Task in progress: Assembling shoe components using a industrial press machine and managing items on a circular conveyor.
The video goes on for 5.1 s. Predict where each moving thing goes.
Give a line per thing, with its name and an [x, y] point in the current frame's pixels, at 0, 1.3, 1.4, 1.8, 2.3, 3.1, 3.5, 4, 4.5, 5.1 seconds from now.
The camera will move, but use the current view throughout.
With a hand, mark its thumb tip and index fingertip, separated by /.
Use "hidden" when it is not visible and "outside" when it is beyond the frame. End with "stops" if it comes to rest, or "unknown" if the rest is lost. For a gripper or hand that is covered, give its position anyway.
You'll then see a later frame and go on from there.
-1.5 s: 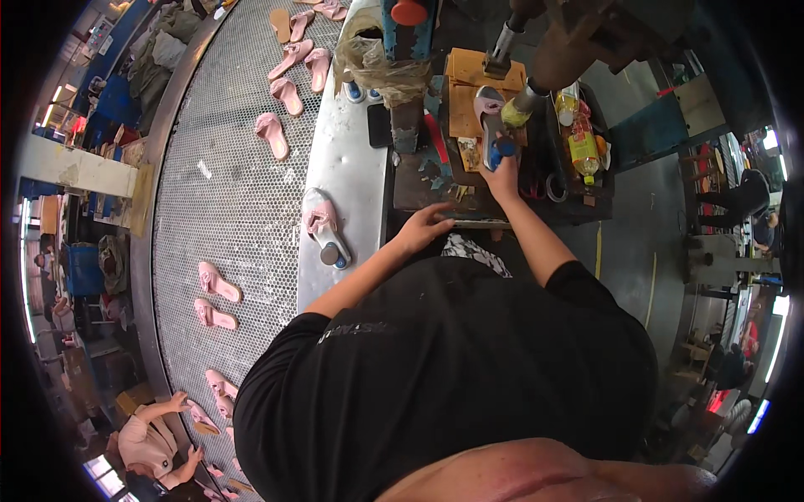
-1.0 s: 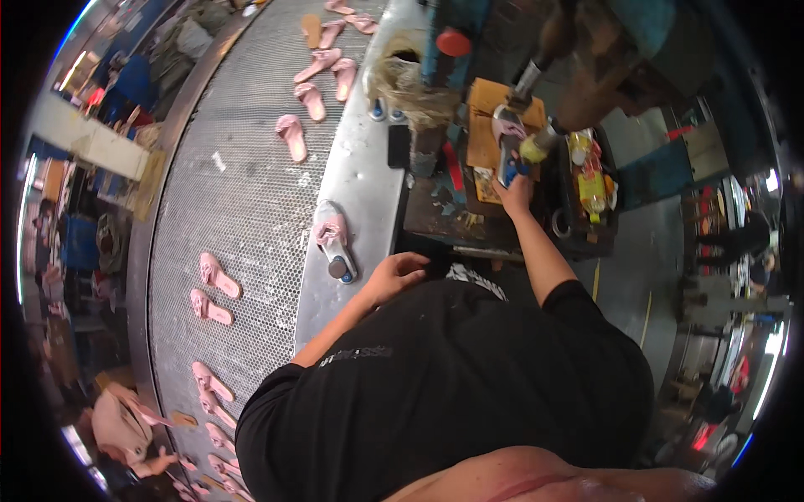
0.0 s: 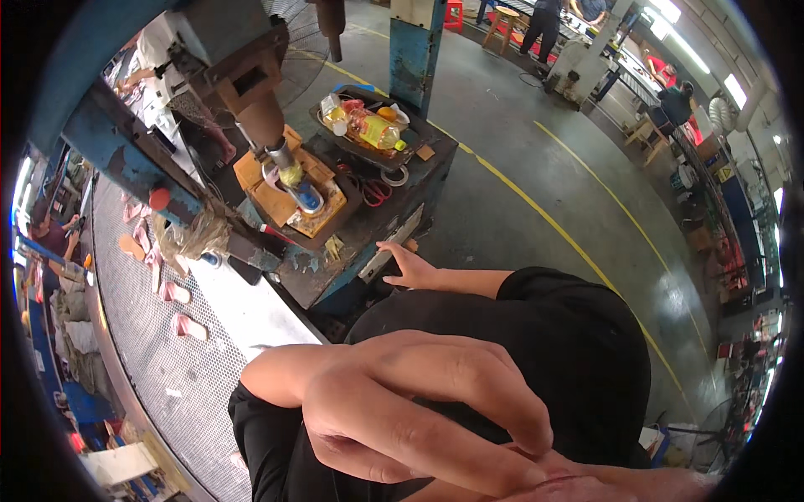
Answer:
silver shoe last with blue post: [299, 188] [299, 188] [299, 188] [299, 188] [299, 188] [299, 188] [299, 188] [299, 188] [288, 189] [272, 364]
silver shoe last with blue post: hidden hidden hidden hidden [276, 361] [290, 342] [267, 335] [323, 266] [366, 213] [303, 186]
pink slide sandal: [280, 173] [280, 173] [280, 173] [280, 173] [280, 173] [280, 173] [280, 173] [280, 173] [278, 178] [258, 361]
pink slide sandal: hidden hidden hidden hidden [254, 372] [255, 365] [223, 352] [161, 327] stops
pink slide sandal: [261, 483] [261, 483] [261, 483] [261, 483] [261, 483] [256, 458] [263, 381] [284, 268] [327, 201] [281, 178]
left hand: [448, 459]/[517, 465] [594, 154]/[631, 145] [591, 163]/[629, 152] [519, 333]/[569, 310] [285, 381]/[264, 382] [268, 459]/[271, 459] [289, 371]/[286, 356] [329, 269]/[338, 264] [326, 208]/[298, 192] [315, 363]/[286, 368]
right hand: [388, 279]/[382, 247] [460, 250]/[459, 232] [460, 252]/[459, 234] [437, 260]/[434, 241] [352, 322]/[327, 304] [319, 356]/[289, 343] [298, 354]/[274, 337] [351, 299]/[336, 272] [376, 246]/[370, 219] [318, 217]/[317, 194]

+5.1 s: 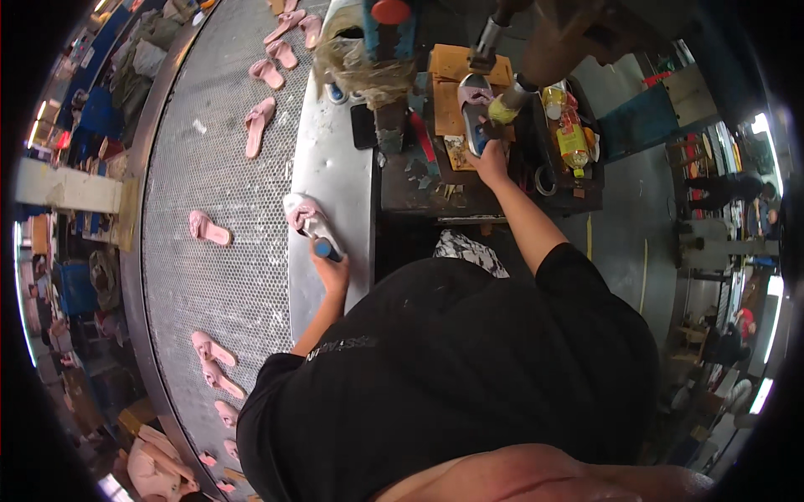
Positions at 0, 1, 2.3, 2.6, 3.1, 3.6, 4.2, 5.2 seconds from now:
silver shoe last with blue post: [476, 115] [487, 112] [367, 209] [416, 180] [481, 114] [487, 107] [486, 105] [483, 112]
pink slide sandal: [474, 95] [476, 87] [264, 114] stops
pink slide sandal: [209, 228] [210, 215] [299, 176] [392, 163] [479, 92] [483, 87] [478, 87] [475, 96]
left hand: [345, 255]/[318, 237] [237, 209]/[215, 208] [315, 177]/[324, 171] [435, 196]/[436, 184] [434, 239]/[435, 228] [425, 337]/[451, 312] outside outside
right hand: [467, 152]/[485, 135] [478, 136]/[501, 134] [398, 248]/[391, 217] [434, 227]/[437, 191] [472, 151]/[491, 131] [475, 138]/[502, 123] [482, 129]/[507, 122] [472, 141]/[501, 128]

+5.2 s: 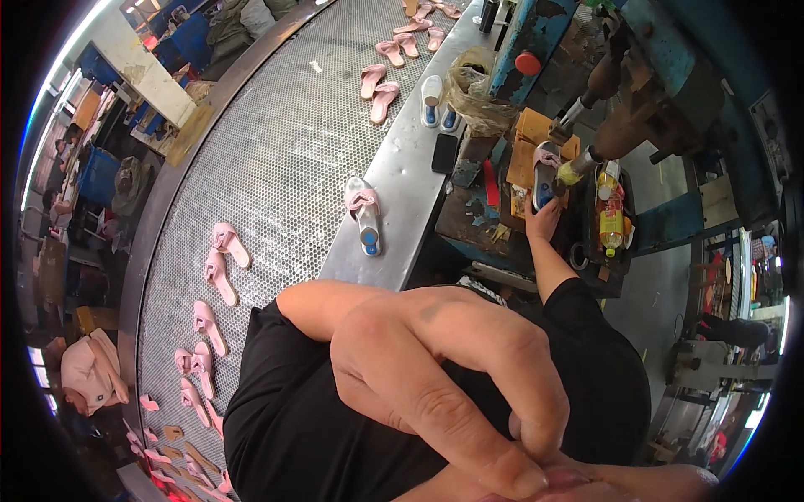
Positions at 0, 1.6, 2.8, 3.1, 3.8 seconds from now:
left hand: [471, 471]/[500, 481] [525, 452]/[551, 440] [495, 464]/[511, 481] [482, 475]/[493, 483] [339, 249]/[330, 235]
right hand: [529, 199]/[556, 195] [528, 200]/[555, 196] [528, 202]/[554, 197] [530, 202]/[557, 197] [552, 198]/[576, 194]

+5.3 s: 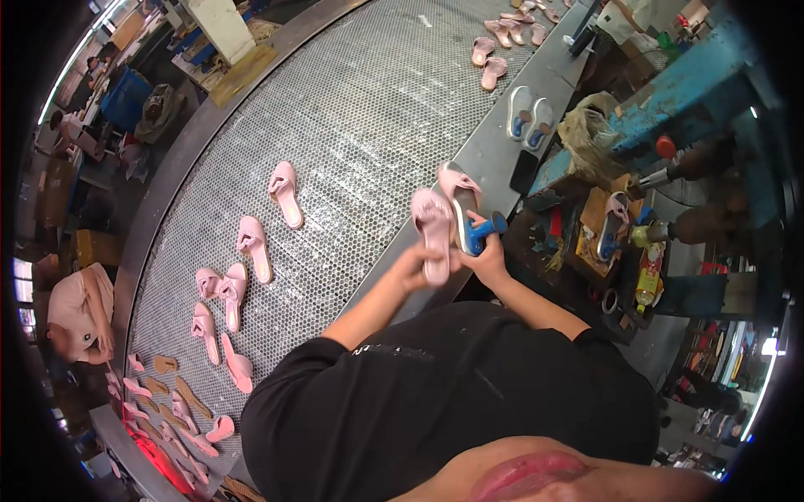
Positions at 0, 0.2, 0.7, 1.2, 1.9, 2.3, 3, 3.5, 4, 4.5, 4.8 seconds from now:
silver shoe last with blue post: [466, 213] [473, 232] [572, 286] [611, 278] [600, 211] [613, 215] [612, 223] [612, 223] [612, 223] [612, 223] [606, 218]
silver shoe last with blue post: [613, 228] [613, 228] [613, 228] [611, 221] [447, 228] [448, 224] [453, 222] [442, 212] [506, 200] [595, 272] [619, 298]
pink slide sandal: [459, 187] [467, 70] stops
pink slide sandal: [617, 208] [617, 208] [617, 208] [618, 207] [449, 207] [447, 205] [453, 206] [434, 195] [449, 78] stops
pink slide sandal: [432, 231] [401, 177] [595, 279] [628, 265] [611, 193] [623, 197] [618, 200] [618, 200] [618, 200] [618, 200] [611, 197]
pink slide sandal: [285, 192] [285, 192] [285, 192] [285, 192] [285, 192] [285, 192] [316, 148] [350, 191] [444, 158] [611, 260] [630, 288]
left hand: [436, 250]/[446, 237] [420, 178]/[428, 174] [561, 269]/[555, 265] [578, 249]/[590, 228] [436, 255]/[426, 221] [421, 247]/[416, 217] [330, 171]/[314, 158] [352, 224]/[355, 213] [435, 159]/[449, 156] [562, 266]/[558, 269] [589, 242]/[590, 212]
right hand: [459, 253]/[475, 225] [484, 281]/[497, 256] [556, 310]/[577, 296] [580, 297]/[600, 294] [578, 231]/[595, 233] [590, 228]/[613, 227] [503, 242]/[532, 220] [419, 254]/[437, 218] [480, 242]/[496, 203] [562, 297]/[588, 278] [574, 312]/[594, 305]

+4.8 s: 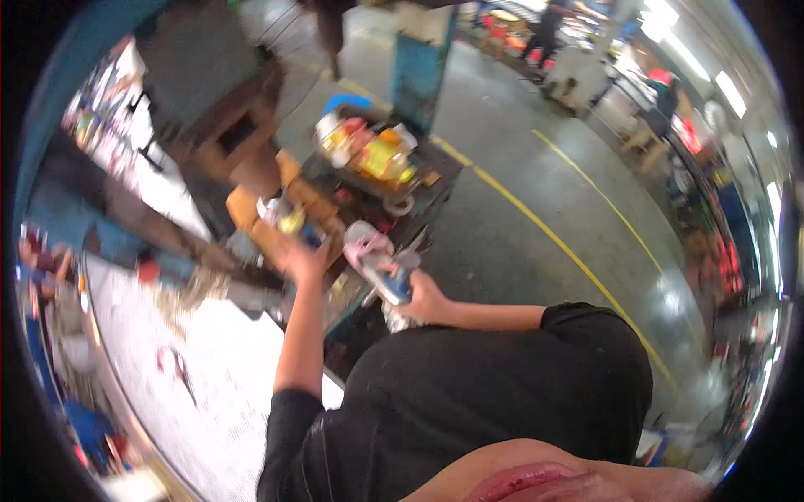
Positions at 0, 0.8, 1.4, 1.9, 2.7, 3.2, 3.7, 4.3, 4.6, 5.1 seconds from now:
silver shoe last with blue post: [295, 226] [296, 399] [294, 400] [286, 393] [286, 393] [286, 393] [286, 396] [286, 395] [311, 299] [300, 223]
silver shoe last with blue post: [378, 264] [295, 229] [293, 219] [288, 215] [295, 246] [260, 361] [266, 369] stops
pink slide sandal: [274, 211] [285, 396] [281, 394] [277, 387] [277, 387] [277, 387] [276, 389] [164, 385] stops
pink slide sandal: [367, 247] [273, 227] [275, 207] [265, 213] [275, 241] [245, 364] [252, 367] stops
pink slide sandal: outside outside outside outside [242, 478] outside outside [234, 403] [273, 336] [273, 229]
left hand: [323, 244]/[291, 237] [332, 395]/[301, 399] [328, 399]/[295, 407] [301, 419]/[277, 424] [274, 441]/[269, 445] [308, 427]/[298, 416] [336, 451]/[324, 447] [250, 379]/[260, 359] [331, 338]/[327, 322] [363, 382]/[356, 371]
right hand: [392, 307]/[389, 275] [324, 256]/[319, 224] [308, 245]/[313, 209] [313, 221]/[328, 209] [320, 250]/[327, 225] [296, 353]/[285, 335] [327, 405]/[297, 393] [338, 395]/[312, 380] [347, 322]/[324, 293] [325, 255]/[309, 222]

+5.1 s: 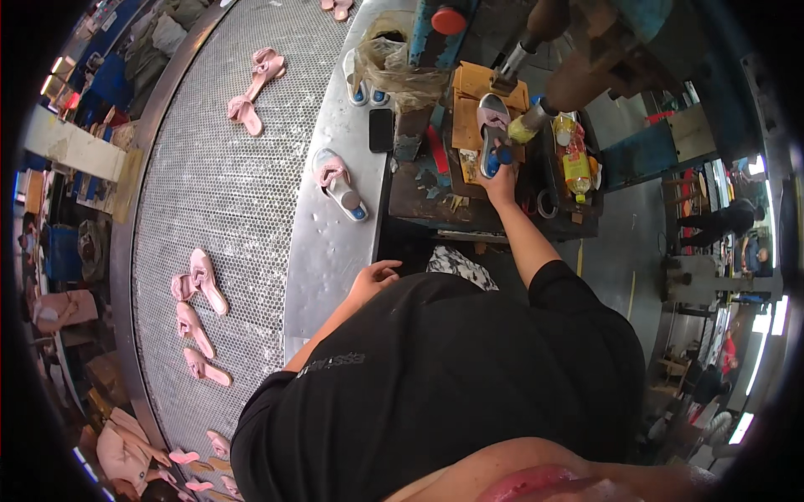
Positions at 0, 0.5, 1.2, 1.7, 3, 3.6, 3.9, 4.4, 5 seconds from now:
silver shoe last with blue post: [492, 136] [492, 123] [513, 120] [501, 129] [497, 142] [493, 132] [510, 136] [491, 118] [422, 186]
pink slide sandal: [492, 117] [489, 105] [506, 100] [498, 111] [275, 82] stops
pink slide sandal: [207, 280] [204, 272] [264, 231] stops
pink slide sandal: [183, 286] [183, 286] [191, 265] [210, 234] [502, 126] [497, 113] [498, 117] [490, 98] [422, 169]
pink slide sandal: [193, 329] [193, 329] [193, 329] [193, 329] [193, 329] [193, 329] [193, 329] [192, 279] [264, 250]
left hand: [398, 278]/[401, 265] [238, 286]/[211, 281] [238, 252]/[220, 256] [230, 249]/[209, 242] [440, 235]/[442, 222] [384, 275]/[386, 263] [390, 277]/[390, 262] [240, 264]/[227, 260] [277, 249]/[282, 234]
right hand: [479, 172]/[499, 143] [481, 157]/[497, 134] [509, 141]/[528, 140] [487, 163]/[511, 154] [483, 174]/[504, 151] [480, 160]/[502, 145] [496, 161]/[520, 155] [483, 142]/[506, 136] [408, 212]/[434, 195]

